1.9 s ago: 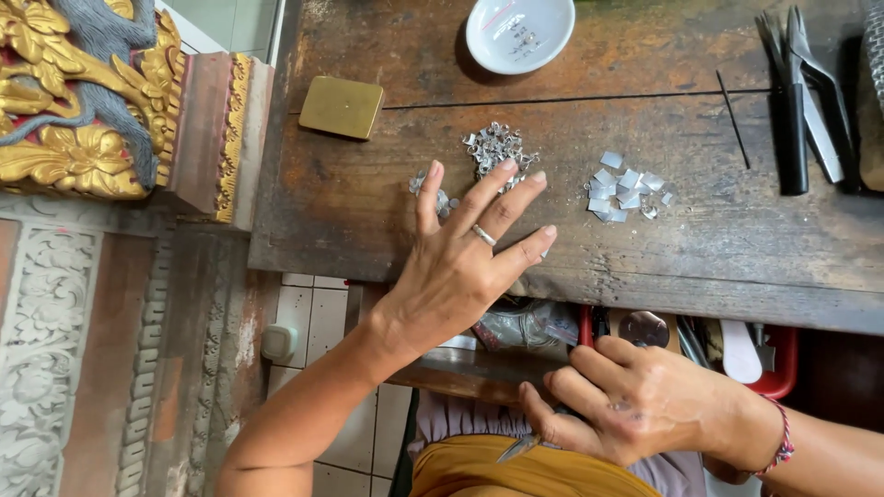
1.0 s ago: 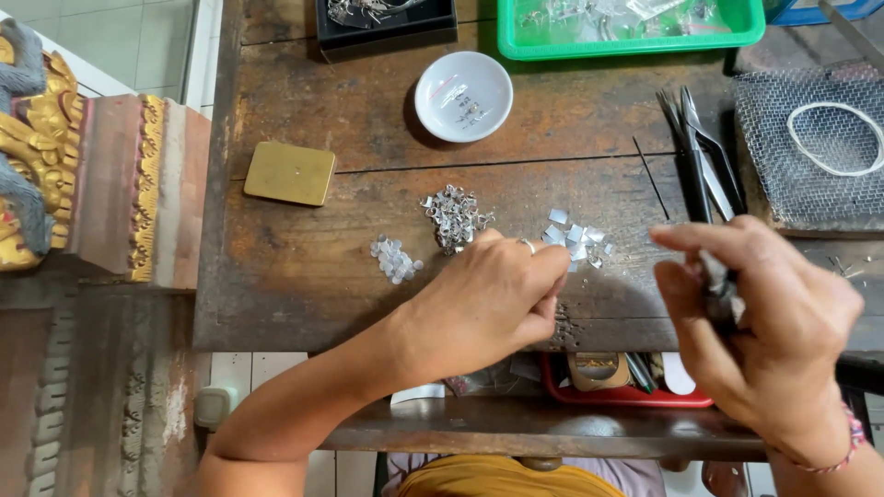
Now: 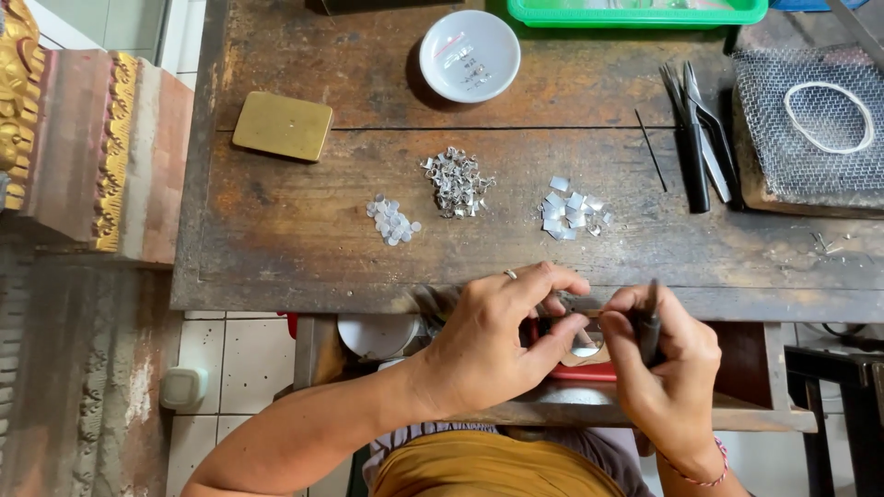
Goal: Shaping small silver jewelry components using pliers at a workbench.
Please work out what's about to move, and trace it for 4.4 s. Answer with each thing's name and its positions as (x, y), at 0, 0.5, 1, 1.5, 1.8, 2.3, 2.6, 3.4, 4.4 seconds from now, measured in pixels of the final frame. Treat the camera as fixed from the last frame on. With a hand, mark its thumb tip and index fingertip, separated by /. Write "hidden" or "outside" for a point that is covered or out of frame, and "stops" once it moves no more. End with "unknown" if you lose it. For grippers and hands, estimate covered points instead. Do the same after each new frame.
black-handled cutting pliers: (649, 329) (634, 338) (631, 329) (583, 334) (546, 334) (554, 339) (555, 339) (564, 337) (565, 343)
small silver sheet piece: (570, 305) (579, 319) (558, 295) (535, 270) (533, 275) (542, 292) (544, 295) (553, 292) (556, 299)
left hand: (579, 323)/(583, 302) (572, 325)/(566, 319) (575, 320)/(568, 328) (527, 270)/(516, 288) (526, 274)/(507, 297) (534, 295)/(518, 311) (538, 298)/(521, 314) (548, 294)/(536, 311) (553, 302)/(533, 311)
right hand: (612, 313)/(611, 323) (605, 320)/(603, 335) (599, 322)/(597, 333) (548, 347)/(553, 337) (517, 354)/(511, 341) (521, 357)/(508, 291) (522, 360)/(510, 290) (524, 355)/(533, 352) (531, 363)/(529, 350)

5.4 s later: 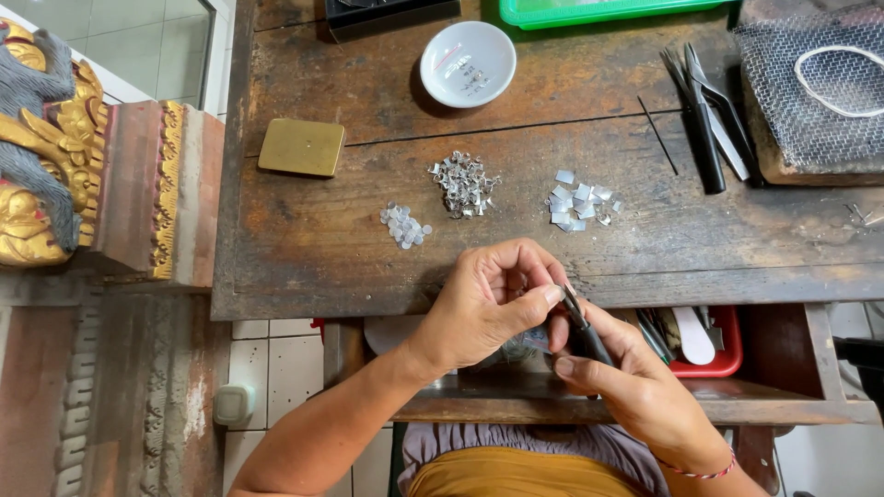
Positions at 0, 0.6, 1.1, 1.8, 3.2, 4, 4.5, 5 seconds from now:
right hand: (556, 360)/(537, 329) (553, 355)/(544, 330) (553, 358)/(540, 330) (554, 369)/(554, 356) (547, 353)/(542, 337) (551, 355)/(546, 343) (552, 358)/(543, 340) (554, 359)/(550, 351)

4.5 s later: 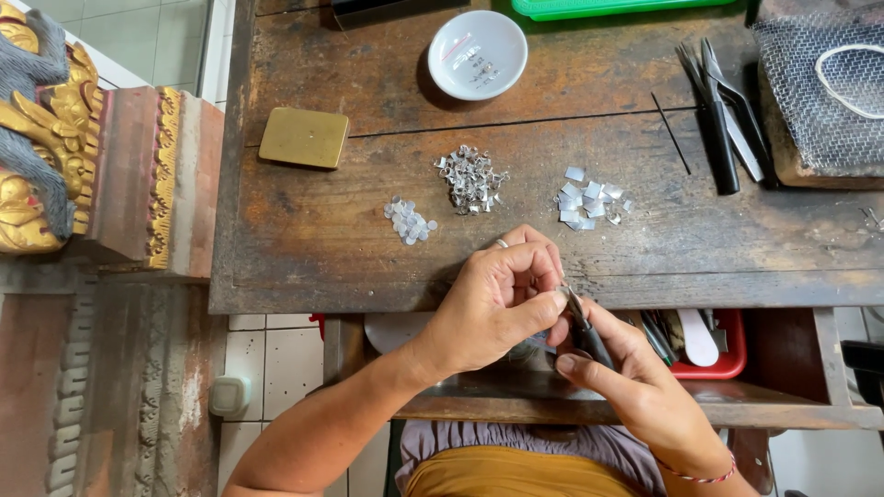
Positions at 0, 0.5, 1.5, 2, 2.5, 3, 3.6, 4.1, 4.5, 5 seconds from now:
right hand: (558, 358)/(549, 339) (561, 359)/(556, 350) (558, 357)/(556, 347) (559, 362)/(562, 355) (556, 359)/(556, 353) (559, 363)/(560, 355) (561, 360)/(566, 355) (551, 358)/(560, 355) (554, 358)/(565, 355) (554, 357)/(552, 345)

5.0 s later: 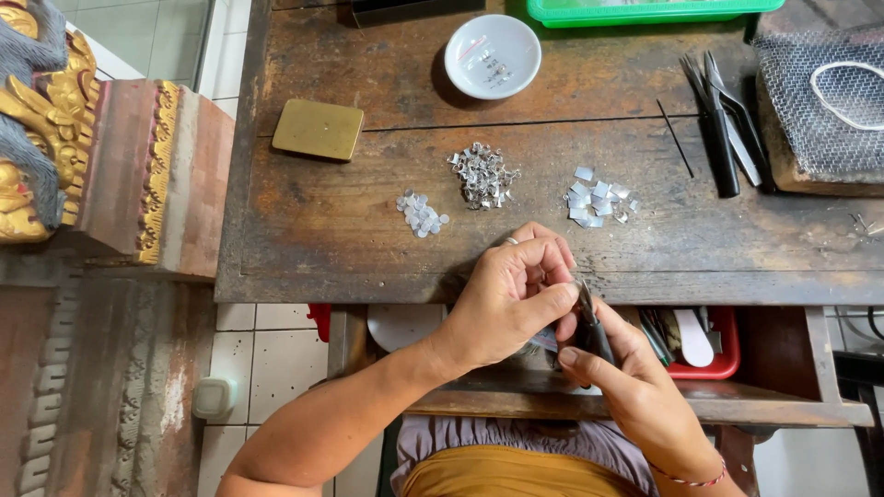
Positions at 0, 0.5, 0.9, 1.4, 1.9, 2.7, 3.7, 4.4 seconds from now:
right hand: (560, 350)/(558, 339) (563, 356)/(566, 349) (565, 355)/(569, 350) (560, 351)/(560, 343) (561, 355)/(568, 350) (569, 370)/(551, 333) (562, 347)/(570, 347) (565, 354)/(565, 343)

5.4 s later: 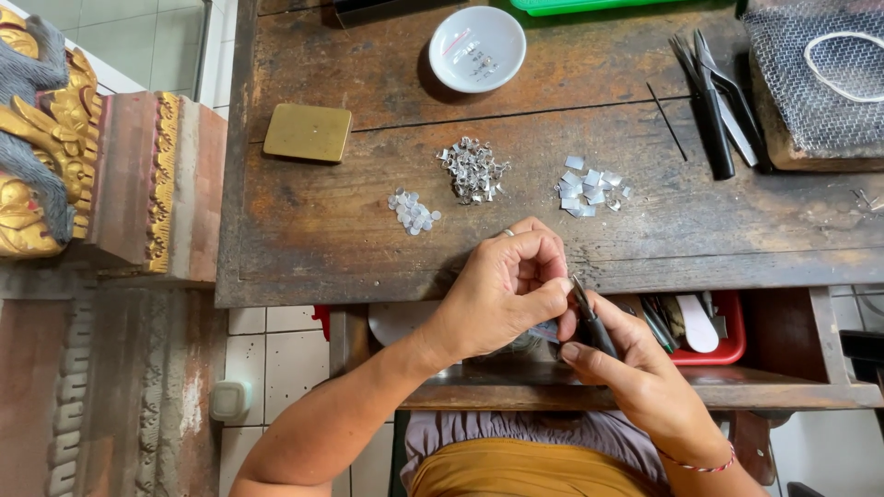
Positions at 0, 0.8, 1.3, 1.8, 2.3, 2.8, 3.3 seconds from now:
left hand: (569, 285)/(550, 293) (569, 281)/(556, 291) (569, 285)/(554, 294) (571, 277)/(562, 283) (572, 283)/(556, 292) (569, 281)/(554, 290) (534, 236)/(524, 252)
right hand: (561, 347)/(565, 342) (560, 339)/(554, 327) (561, 343)/(563, 339) (565, 341)/(568, 339) (563, 342)/(564, 340) (565, 346)/(566, 341) (569, 335)/(570, 335)

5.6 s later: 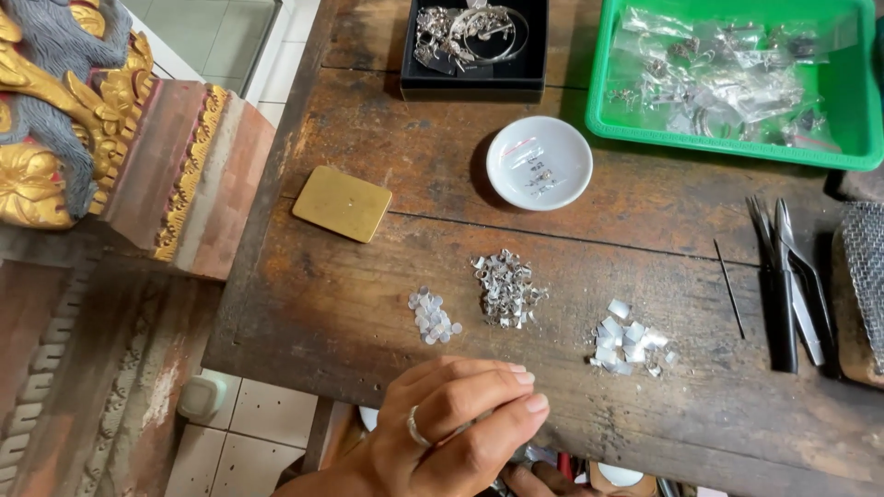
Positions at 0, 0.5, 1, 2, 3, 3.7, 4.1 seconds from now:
black-handled cutting pliers: hidden (513, 494) outside outside outside outside outside
left hand: (540, 430)/(540, 410) (524, 376)/(530, 378) (531, 354)/(546, 358) (583, 436)/(581, 404) (583, 429)/(577, 407) (585, 425)/(584, 396) (580, 414)/(581, 406)

